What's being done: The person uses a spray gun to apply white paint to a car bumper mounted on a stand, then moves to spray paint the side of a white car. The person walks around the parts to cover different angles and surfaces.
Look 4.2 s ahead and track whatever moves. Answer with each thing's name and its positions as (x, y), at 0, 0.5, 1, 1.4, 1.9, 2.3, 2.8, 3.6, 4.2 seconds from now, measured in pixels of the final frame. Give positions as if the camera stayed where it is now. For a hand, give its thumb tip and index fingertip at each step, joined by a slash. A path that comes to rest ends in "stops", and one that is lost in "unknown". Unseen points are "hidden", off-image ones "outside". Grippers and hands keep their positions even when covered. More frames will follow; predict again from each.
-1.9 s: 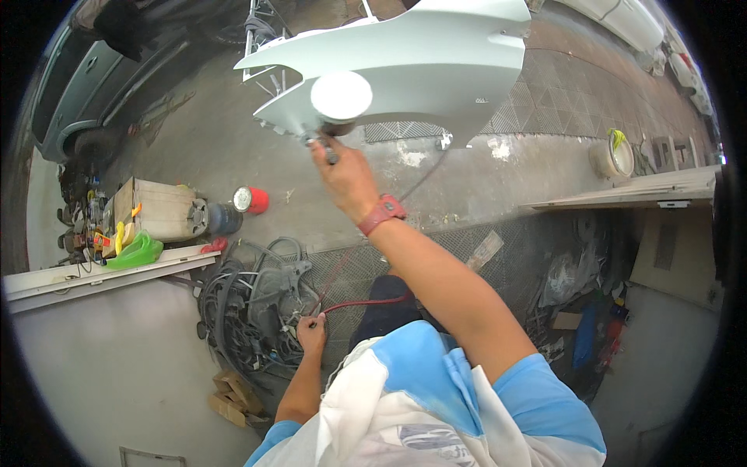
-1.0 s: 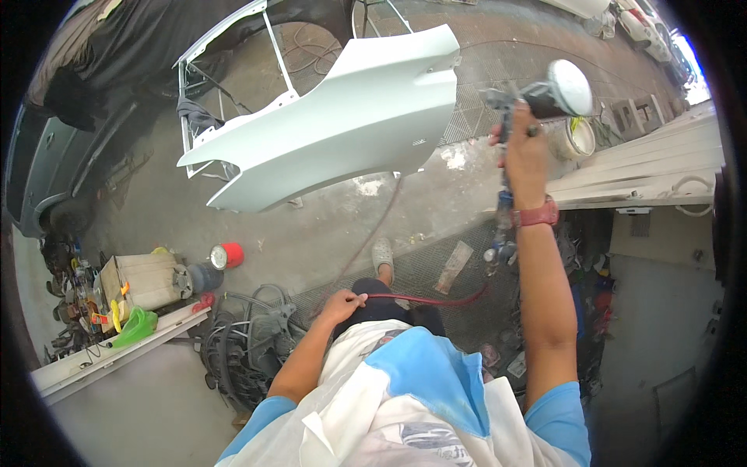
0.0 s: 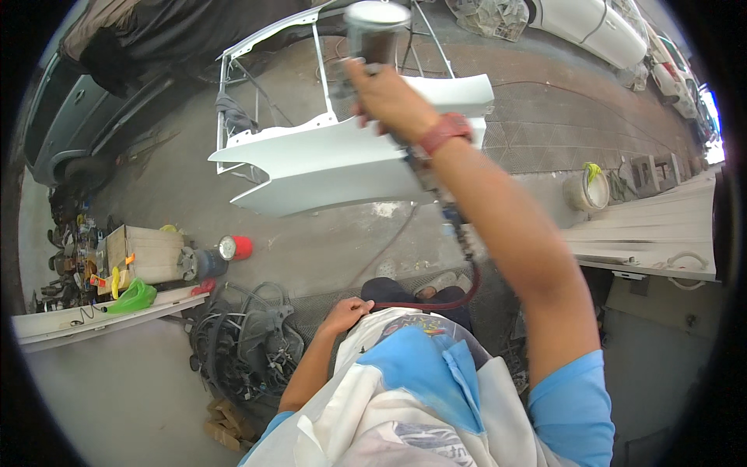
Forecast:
spray gun with white-lidded cup: (371, 51) (587, 82) (569, 99) (534, 44) (473, 14) (514, 32) outside outside outside
red air hose: (426, 306) (479, 291) (481, 270) (497, 223) (481, 194) (505, 161) (490, 135) (490, 87) (482, 64)
left hand: (371, 303)/(367, 313) (395, 312)/(385, 316) (421, 282)/(409, 292) (444, 241)/(435, 256) (472, 224)/(460, 246) (505, 180)/(501, 201) (502, 168)/(504, 193) (506, 116)/(514, 137) (519, 107)/(526, 115)
right hand: (344, 62)/(355, 100) (578, 84)/(564, 103) (565, 111)/(553, 127) (543, 50)/(532, 70) (496, 24)/(477, 41) (539, 40)/(521, 50) outside outside outside

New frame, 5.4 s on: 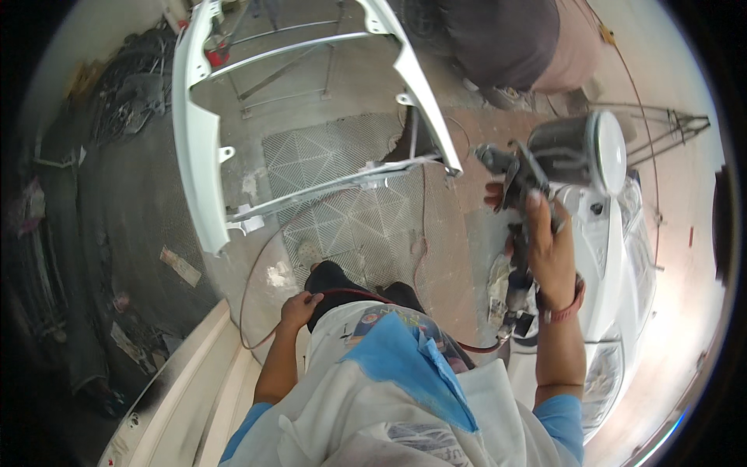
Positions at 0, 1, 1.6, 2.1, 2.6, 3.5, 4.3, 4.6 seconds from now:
spray gun with white-lidded cup: (540, 161) (538, 237) (506, 157) (445, 159) (414, 146) (445, 163) (464, 130) (467, 70)
red air hose: (368, 294) (425, 275) (451, 223) (459, 199) (444, 202) (466, 222) (477, 219) (458, 193)
left hand: (322, 296)/(311, 301) (386, 296)/(369, 306) (426, 248)/(412, 264) (462, 220)/(453, 227) (470, 212)/(467, 220) (478, 240)/(478, 247) stops
right hand: (535, 191)/(505, 192) (537, 260)/(524, 239) (510, 178)/(503, 162) (454, 166)/(447, 168) (421, 156)/(413, 157) (457, 167)/(448, 171) (481, 140)/(467, 144) (473, 84)/(459, 85)

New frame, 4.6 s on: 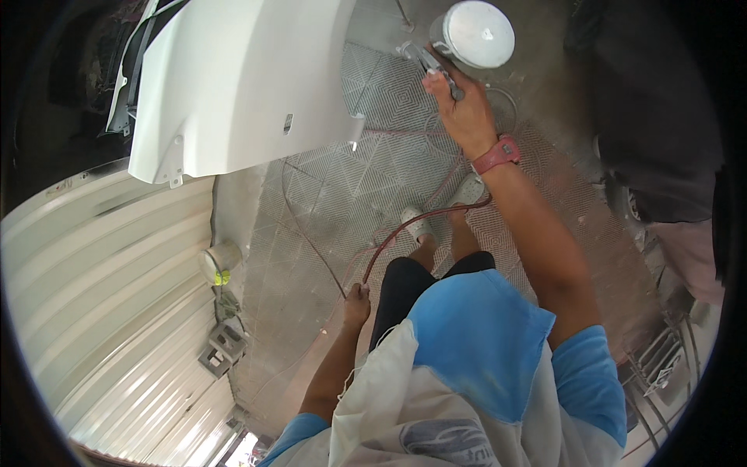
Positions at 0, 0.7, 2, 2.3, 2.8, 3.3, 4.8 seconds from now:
spray gun with white-lidded cup: (452, 49) (416, 33) (311, 73) outside hidden outside outside
red air hose: (409, 223) (453, 220) (502, 227) (529, 187) (516, 122) (517, 186) (520, 164)
left hand: (365, 287)/(362, 293) (401, 277)/(395, 279) (470, 316)/(468, 318) (478, 280)/(476, 283) (479, 253)/(475, 255) (478, 283)/(476, 285) (488, 274)/(485, 272)
right hand: (427, 76)/(425, 71) (414, 67)/(422, 74) (320, 105)/(341, 118) outside unknown

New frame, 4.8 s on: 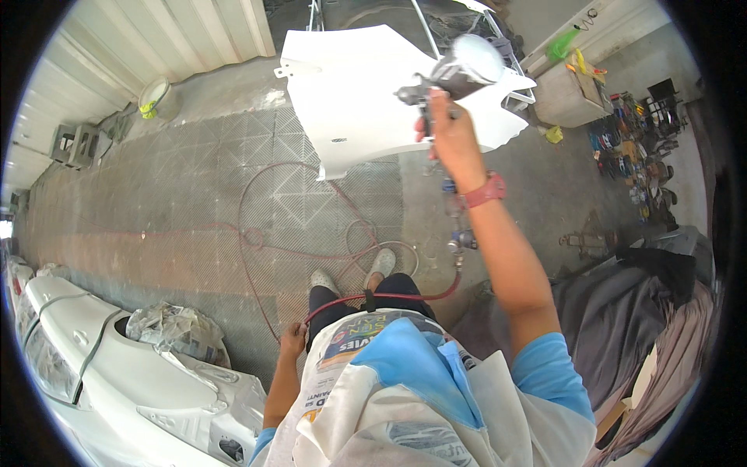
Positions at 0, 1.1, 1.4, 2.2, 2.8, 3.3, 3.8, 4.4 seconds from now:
spray gun with white-lidded cup: (444, 82) (423, 9) (308, 10) (587, 82) (563, 111) (579, 122) (562, 153) (463, 194)
red air hose: (385, 295) (400, 287) (391, 265) (456, 269) (449, 278) (438, 263) (451, 253) (384, 288)
left hand: (304, 326)/(302, 324) (306, 310)/(306, 309) (301, 316)/(301, 315) (349, 292)/(346, 289) (357, 290)/(351, 290) (347, 281)/(340, 279) (380, 277)/(372, 274) (371, 306)/(362, 305)
right hand: (432, 91)/(417, 116) (406, 4)/(401, 40) outside (582, 73)/(568, 85) (567, 114)/(547, 119) (581, 120)/(562, 120) (559, 158)/(550, 156) (455, 210)/(449, 198)

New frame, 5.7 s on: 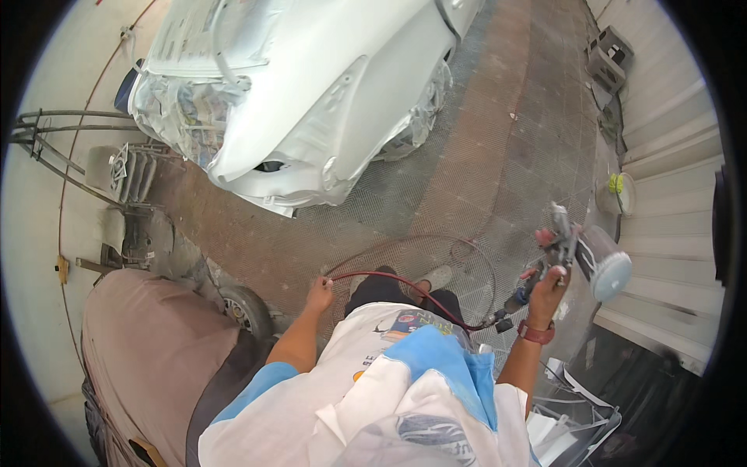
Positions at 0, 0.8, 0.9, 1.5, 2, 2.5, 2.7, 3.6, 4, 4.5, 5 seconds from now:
spray gun with white-lidded cup: (580, 250) (651, 200) (656, 195) (688, 148) (663, 56) (643, 18) (639, 13) outside outside outside outside
red air hose: (409, 284) (474, 207) (483, 193) (545, 122) (548, 62) (548, 33) (549, 21) (557, 8) (557, 6) (554, 18) (551, 14)
left hand: (330, 281)/(325, 279) (432, 205)/(422, 207) (443, 191)/(434, 194) (502, 87)/(490, 93) (515, 40)/(507, 45) (521, 17)/(514, 21) (524, 3)/(517, 8) (542, 2)/(541, 7) (539, 1)/(538, 5) (552, 18)/(551, 20) (549, 14)/(548, 15)
right hand: (562, 270)/(552, 248) (652, 205)/(645, 194) (660, 196)/(653, 190) (691, 143)/(685, 148) (662, 52)/(658, 60) (641, 13)/(641, 22) (637, 8)/(638, 16) outside outside outside outside

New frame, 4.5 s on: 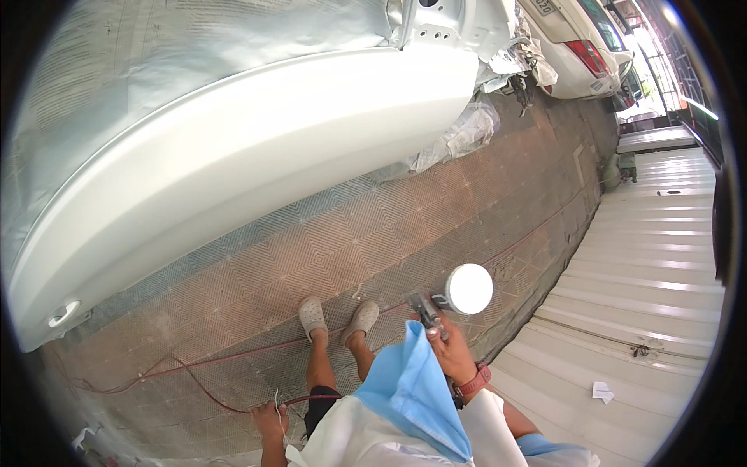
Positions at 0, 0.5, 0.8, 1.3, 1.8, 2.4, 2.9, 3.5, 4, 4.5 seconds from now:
spray gun with white-lidded cup: (446, 301) (448, 302) (469, 296) (530, 143) (555, 139) (591, 93) (598, 96) outside hidden hidden
red air hose: (313, 397) (314, 389) (308, 395) (303, 332) (327, 328) (391, 341) (395, 337) (323, 352) (307, 315) (408, 282)
left hand: (283, 408)/(276, 408) (285, 400)/(279, 402) (282, 409)/(276, 409) (281, 419)/(278, 422) (291, 415)/(292, 419) (320, 419)/(317, 424) (330, 427)/(324, 429) (319, 439)/(319, 440) (306, 426)/(310, 424) (321, 400)/(321, 399)
right hand: (426, 328)/(427, 305) (432, 328)/(429, 301) (452, 318)/(448, 289) (536, 175)/(502, 123) (559, 148)/(524, 133) (601, 88)/(564, 81) (598, 91)/(560, 89) outside unknown

